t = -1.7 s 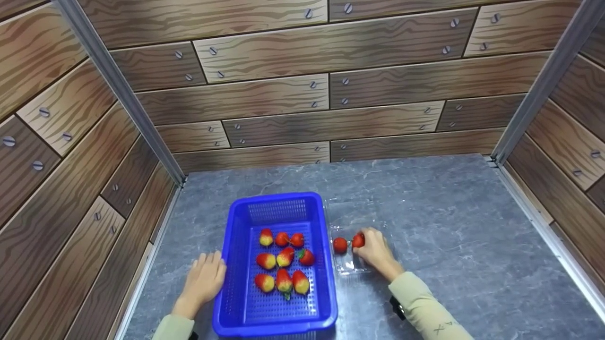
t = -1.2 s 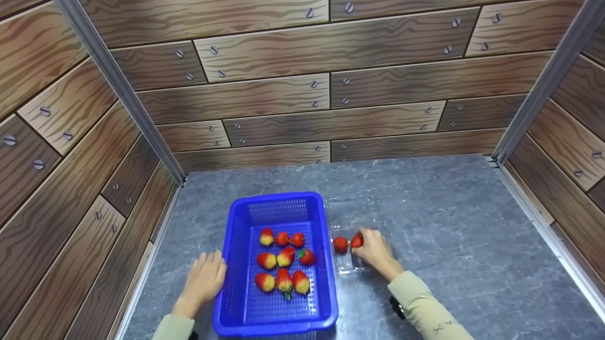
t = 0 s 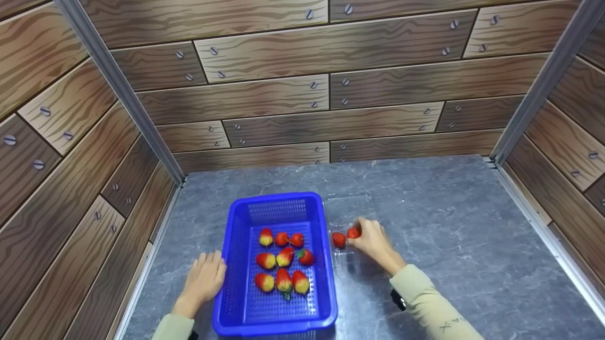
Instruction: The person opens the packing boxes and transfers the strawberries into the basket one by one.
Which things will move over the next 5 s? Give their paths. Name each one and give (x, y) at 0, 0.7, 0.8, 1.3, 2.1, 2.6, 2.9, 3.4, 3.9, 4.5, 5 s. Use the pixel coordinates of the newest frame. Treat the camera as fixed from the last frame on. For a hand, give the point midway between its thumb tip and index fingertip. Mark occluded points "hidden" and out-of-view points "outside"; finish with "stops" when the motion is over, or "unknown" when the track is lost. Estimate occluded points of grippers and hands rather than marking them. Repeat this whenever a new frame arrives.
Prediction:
red strawberry: (354, 233) (344, 221) (343, 220) (324, 220) (285, 244) (268, 268) (262, 276) (260, 285) (262, 303) stops
right hand: (359, 239) (352, 227) (351, 226) (334, 226) (296, 250) (280, 272) (275, 278) (275, 286) (275, 301) (274, 303) (271, 298)

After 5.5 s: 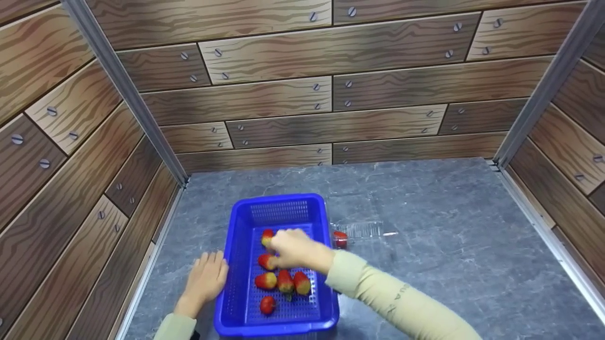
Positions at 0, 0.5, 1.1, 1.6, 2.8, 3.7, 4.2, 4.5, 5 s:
right hand: (284, 261) (327, 214) (350, 234) (350, 246) (351, 254) (351, 250) (352, 249) (351, 245) (351, 237)

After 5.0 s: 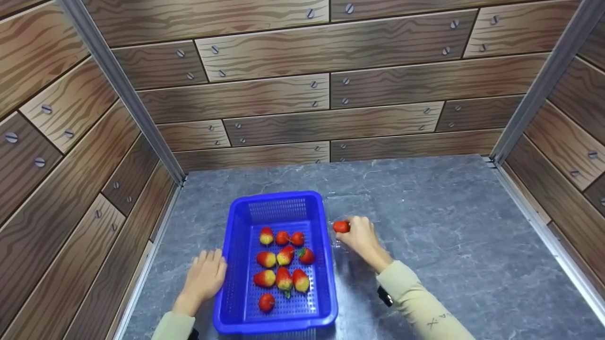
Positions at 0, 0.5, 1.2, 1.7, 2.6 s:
red strawberry: (341, 227) (336, 216) (311, 233) (296, 259) (288, 298)
right hand: (349, 234) (343, 225) (319, 239) (304, 264) (299, 301)

